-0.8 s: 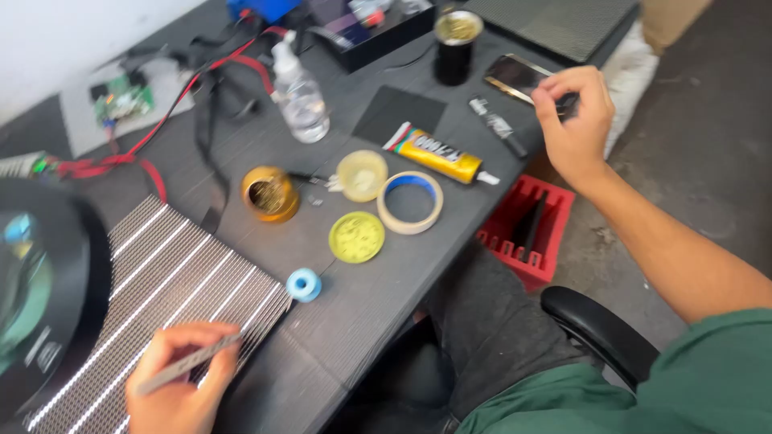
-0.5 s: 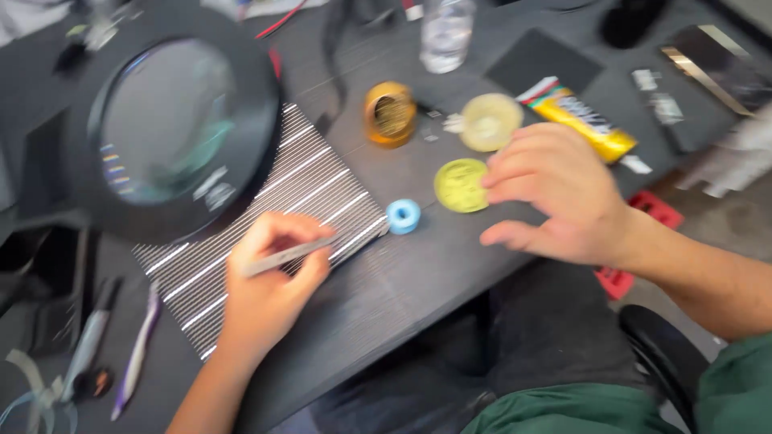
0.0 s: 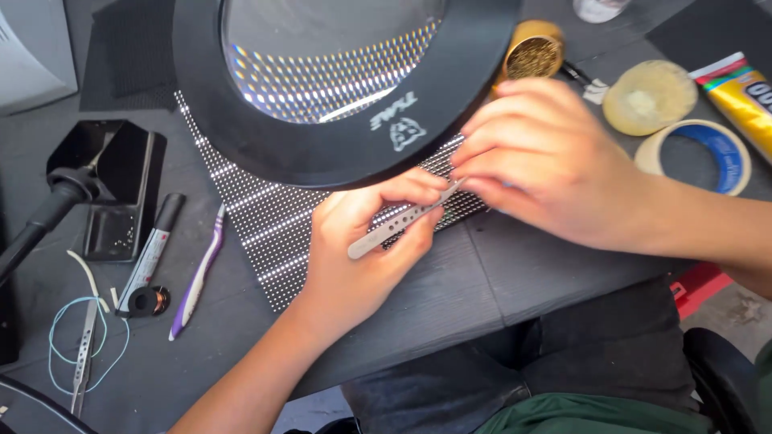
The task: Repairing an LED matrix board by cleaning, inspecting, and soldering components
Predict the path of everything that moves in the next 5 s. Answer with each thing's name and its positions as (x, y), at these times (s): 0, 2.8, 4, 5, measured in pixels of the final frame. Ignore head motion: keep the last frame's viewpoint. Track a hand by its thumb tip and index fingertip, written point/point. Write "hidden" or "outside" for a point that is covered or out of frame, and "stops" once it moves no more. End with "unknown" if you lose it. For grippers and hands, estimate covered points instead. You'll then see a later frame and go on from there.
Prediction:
left hand: (436, 208)/(431, 197) (339, 221)/(322, 229) (410, 224)/(378, 229) (412, 220)/(380, 240)

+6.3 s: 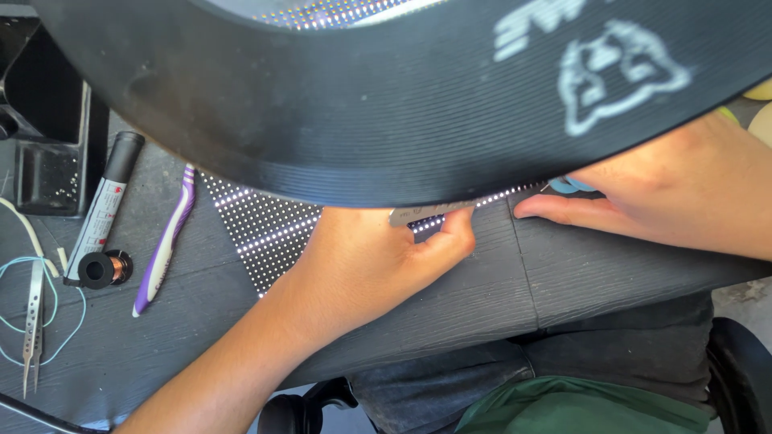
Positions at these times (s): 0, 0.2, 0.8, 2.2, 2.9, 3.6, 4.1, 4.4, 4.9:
curved metal tweezers: (437, 211) (449, 211) (463, 247) (447, 272) (447, 271) (464, 240) (463, 226) stops
left hand: (452, 203)/(440, 228) (456, 210)/(490, 193) (480, 218)/(509, 224) (499, 211)/(510, 230) (496, 209)/(509, 228) (488, 205)/(504, 215) (479, 211)/(498, 213) (481, 207)/(496, 213) (481, 213)/(502, 211)
right hand: (521, 210)/(602, 173) (528, 205)/(566, 160) (536, 212)/(522, 148) (533, 206)/(530, 148) (532, 204)/(530, 145) (534, 206)/(530, 145) (539, 209)/(534, 149) stops

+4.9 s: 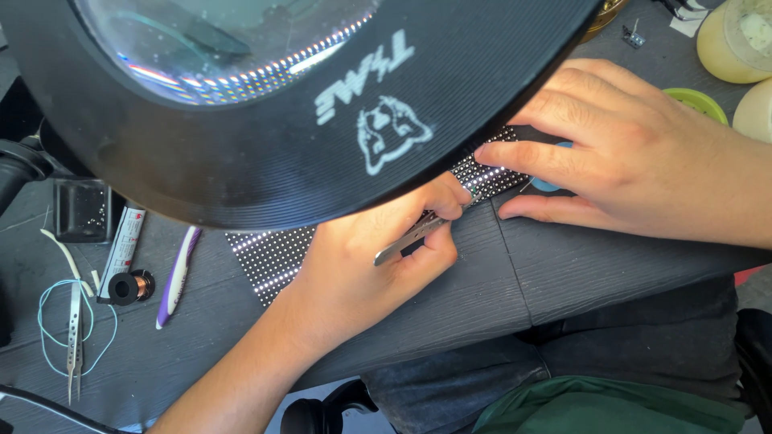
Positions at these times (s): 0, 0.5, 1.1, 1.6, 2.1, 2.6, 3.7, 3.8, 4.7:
curved metal tweezers: (417, 233) (420, 231) (422, 228) (414, 223) (436, 233) (358, 186) (362, 187) (350, 185) hidden
left hand: (435, 220)/(450, 218) (428, 215)/(443, 219) (418, 219)/(441, 218) (418, 222)/(434, 216) (466, 243)/(478, 229) (396, 171)/(396, 191) (406, 168)/(402, 204) (400, 162)/(417, 181) (381, 134)/(378, 116)
right hand: (505, 213)/(491, 154) (503, 211)/(478, 153) (504, 211)/(482, 152) (506, 217)/(478, 155) (491, 205)/(489, 178) (500, 282)/(543, 226) (504, 286)/(530, 244) (511, 269)/(534, 233) (502, 269)/(487, 226)

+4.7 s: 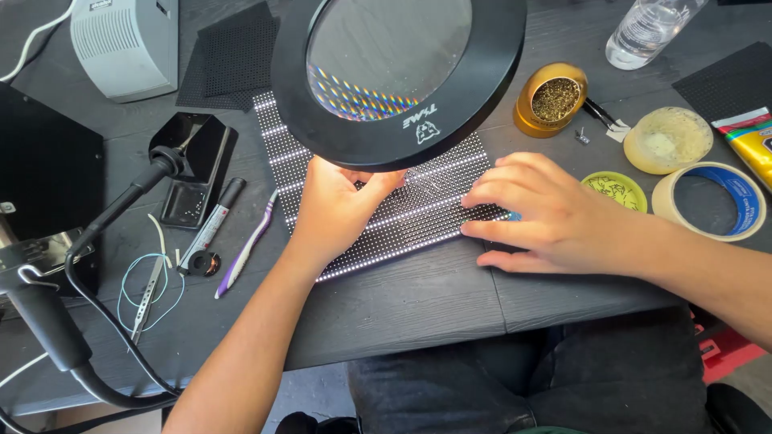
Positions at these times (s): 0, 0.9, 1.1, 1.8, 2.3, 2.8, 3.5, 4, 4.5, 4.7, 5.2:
curved metal tweezers: hidden hidden hidden (200, 214) (248, 301) (259, 294) stops
purple and white toothbrush: (247, 246) (247, 246) (247, 246) (247, 246) (247, 246) (251, 240) (272, 219) (391, 160) (415, 163) (394, 161) (395, 160)
clear plastic spray bottle: (649, 28) (649, 28) (649, 28) (649, 28) (649, 28) (649, 28) (649, 28) (735, 25) (559, 289) (524, 263) (548, 282)
left hand: (409, 163)/(408, 156) (399, 168)/(395, 148) (365, 152)/(361, 116) (211, 218)/(209, 225) (256, 305)/(249, 309) (250, 267)/(243, 261) (243, 252)/(238, 230) (390, 168)/(373, 152) (411, 166)/(415, 114) (404, 156)/(402, 134) (408, 157)/(397, 146)
right hand: (475, 261)/(466, 230) (486, 248)/(498, 229) (497, 243)/(513, 215) (523, 215)/(531, 183) (476, 292)/(438, 203) (399, 178)/(348, 94) outside outside (542, 301)/(508, 243) (506, 279)/(468, 225) (511, 271)/(483, 222)

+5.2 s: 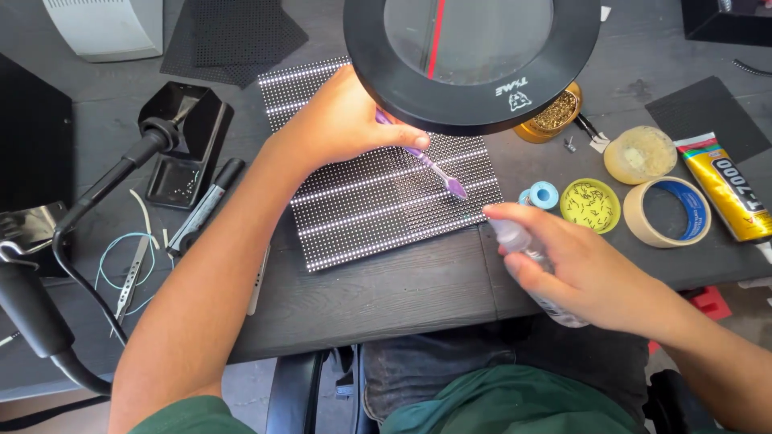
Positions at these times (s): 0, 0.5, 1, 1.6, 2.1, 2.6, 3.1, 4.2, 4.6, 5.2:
curved metal tweezers: (259, 277) (259, 277) (259, 277) (259, 277) (259, 277) (259, 277) (259, 277) (259, 277) (235, 254) (334, 227)
purple and white toothbrush: (411, 148) (418, 159) (429, 160) (441, 180) (435, 177) (439, 180) (465, 143) (206, 246) (214, 241) (214, 241)
clear plastic spray bottle: (537, 271) (530, 277) (540, 269) (537, 269) (536, 268) (535, 269) (538, 264) (631, 47) stops
left hand: (423, 147)/(413, 135) (436, 158)/(428, 139) (443, 153)/(435, 94) (451, 168)/(438, 145) (450, 172)/(430, 158) (453, 172)/(436, 148) (415, 113)/(398, 102) (201, 303)/(201, 277) (233, 280)/(219, 275) (435, 179)/(431, 176)
right hand: (513, 260)/(487, 214) (510, 256)/(484, 212) (522, 238)/(496, 195) (520, 237)/(495, 195) (519, 237)/(497, 195) (519, 236)/(495, 194) (523, 234)/(500, 190) unknown

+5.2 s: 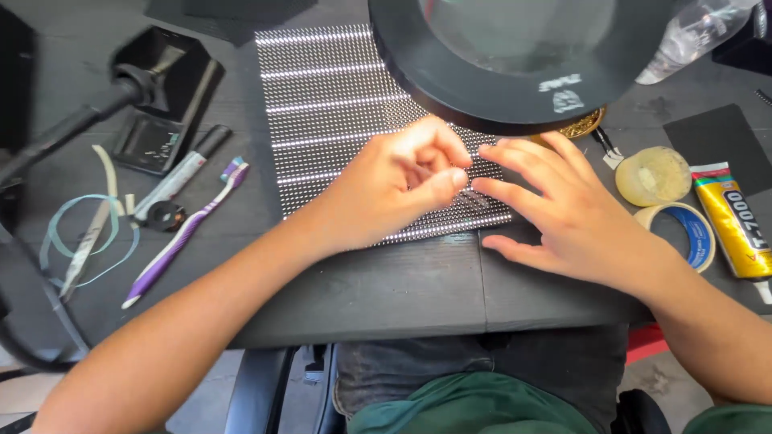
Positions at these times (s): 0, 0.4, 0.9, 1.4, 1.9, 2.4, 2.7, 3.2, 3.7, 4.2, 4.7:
curved metal tweezers: (341, 220) (423, 214) (423, 223) (425, 224) stops
left hand: (463, 181)/(459, 177) (439, 211)/(435, 209) (430, 215)/(418, 215) (430, 216)/(420, 217) (430, 217)/(420, 218) (432, 217)/(422, 218) stops
right hand: (484, 240)/(476, 184) (476, 224)/(467, 186) (467, 223)/(464, 187) stops

